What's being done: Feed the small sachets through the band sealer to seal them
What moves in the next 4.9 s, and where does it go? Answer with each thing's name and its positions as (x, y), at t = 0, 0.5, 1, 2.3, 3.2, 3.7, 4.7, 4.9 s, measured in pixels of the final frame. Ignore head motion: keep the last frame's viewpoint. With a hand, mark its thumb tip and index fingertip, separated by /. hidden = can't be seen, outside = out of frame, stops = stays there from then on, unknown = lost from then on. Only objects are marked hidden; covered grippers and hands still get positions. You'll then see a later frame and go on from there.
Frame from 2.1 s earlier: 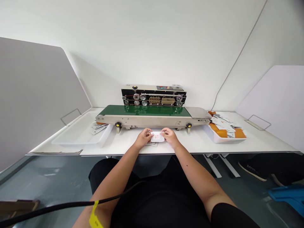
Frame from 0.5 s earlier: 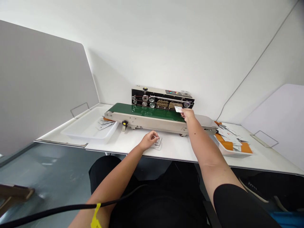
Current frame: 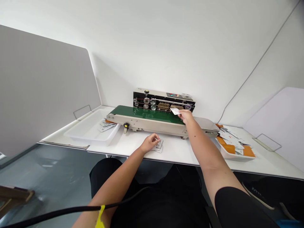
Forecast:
white printed sachet: (175, 111) (192, 113) (184, 112) (184, 112) (184, 112) (184, 112) hidden hidden
white printed sachet: hidden hidden hidden (167, 133) (168, 141) (169, 136) (192, 111) (190, 112)
left hand: (160, 140)/(158, 140) (160, 140)/(158, 140) (159, 139)/(158, 140) (161, 136)/(159, 132) (160, 139)/(159, 137) (158, 135)/(156, 134) (159, 138)/(157, 137) (160, 138)/(157, 137)
right hand: (178, 111)/(179, 111) (197, 113)/(197, 111) (190, 110)/(192, 109) (163, 137)/(161, 135) (165, 138)/(164, 138) (169, 136)/(168, 136) (191, 112)/(190, 111) (190, 113)/(190, 112)

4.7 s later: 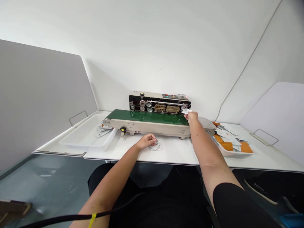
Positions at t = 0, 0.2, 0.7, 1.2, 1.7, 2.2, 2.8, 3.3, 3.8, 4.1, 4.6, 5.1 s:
white printed sachet: (187, 111) (185, 113) (174, 112) (160, 112) (160, 112) (160, 112) (160, 112) (160, 112) hidden hidden hidden hidden
white printed sachet: (155, 146) (155, 146) (155, 146) (156, 146) (157, 143) (157, 142) (162, 144) (166, 140) (193, 112) (182, 113) (167, 112) (167, 112)
left hand: (157, 140)/(154, 140) (157, 141)/(154, 140) (156, 140)/(154, 140) (156, 146)/(158, 142) (155, 143)/(157, 138) (156, 142)/(157, 137) (157, 142)/(157, 139) (159, 146)/(156, 144) (159, 146)/(158, 145) (160, 146)/(158, 145) (158, 145)/(157, 143) (158, 148)/(160, 143)
right hand: (187, 112)/(186, 111) (186, 113)/(186, 112) (179, 110)/(179, 111) (157, 153)/(154, 146) (158, 150)/(157, 140) (158, 149)/(158, 139) (166, 144)/(166, 140) (165, 140)/(164, 138) (193, 114)/(195, 111) (184, 114)/(184, 113) (178, 113)/(179, 110) (158, 149)/(157, 140)

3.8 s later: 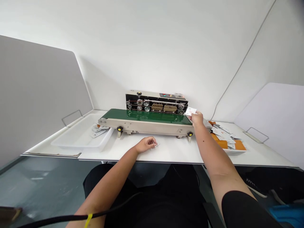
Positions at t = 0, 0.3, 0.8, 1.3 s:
white printed sachet: (190, 111) (180, 112) (165, 111) (165, 111)
right hand: (190, 113)/(192, 111) (181, 113)/(182, 112) (176, 112)/(176, 110) (156, 149)/(155, 140)

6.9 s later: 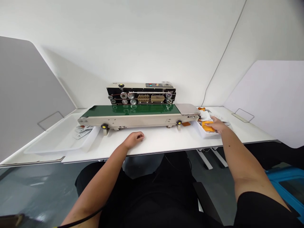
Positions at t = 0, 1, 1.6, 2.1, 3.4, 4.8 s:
bunch of white and orange sachets: hidden (220, 112) (210, 121) (211, 127) (220, 120) (150, 136)
left hand: (144, 137)/(143, 139) (144, 138)/(143, 139) (144, 137)/(144, 139) (145, 137)/(144, 139) (144, 138)/(144, 139) (146, 139)/(146, 131)

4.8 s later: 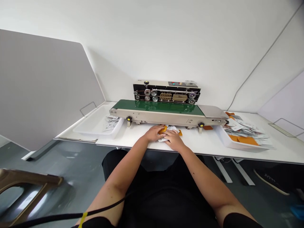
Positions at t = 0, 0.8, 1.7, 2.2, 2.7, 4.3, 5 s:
white printed sachet: hidden (178, 115) (189, 99) (167, 95) stops
orange sachet: (163, 130) (160, 129) (159, 130) (160, 129) (160, 128) (167, 134) (195, 100)
left hand: (165, 135)/(165, 127) (162, 132)/(162, 127) (161, 133)/(162, 128) (159, 132)/(161, 127) (157, 126)/(161, 125) (161, 130)/(158, 127) (160, 129)/(159, 127)
right hand: (165, 141)/(161, 138) (185, 117)/(184, 115) (192, 100)/(194, 100) (164, 135)/(162, 126) (164, 129)/(162, 125) (168, 129)/(167, 128) (196, 100)/(199, 99)

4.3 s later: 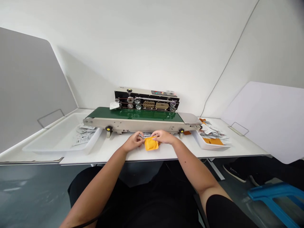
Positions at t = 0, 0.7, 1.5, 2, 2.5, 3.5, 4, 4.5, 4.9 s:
orange sachet: (152, 144) (175, 110) (82, 127) stops
white printed sachet: hidden hidden hidden hidden (145, 141) (147, 148) (159, 123) (175, 111) (167, 111)
left hand: (145, 141)/(143, 137) (144, 139)/(143, 136) (146, 146)/(148, 137) (149, 146)/(151, 144) (144, 138)/(146, 138) (147, 144)/(148, 140) (146, 142)/(145, 139) stops
right hand: (153, 139)/(152, 137) (177, 109)/(179, 109) (149, 148)/(145, 143) (152, 148)/(147, 144) (151, 143)/(149, 140) (153, 143)/(150, 143) (170, 120)/(169, 118) (178, 109)/(179, 108) (173, 110)/(174, 109)

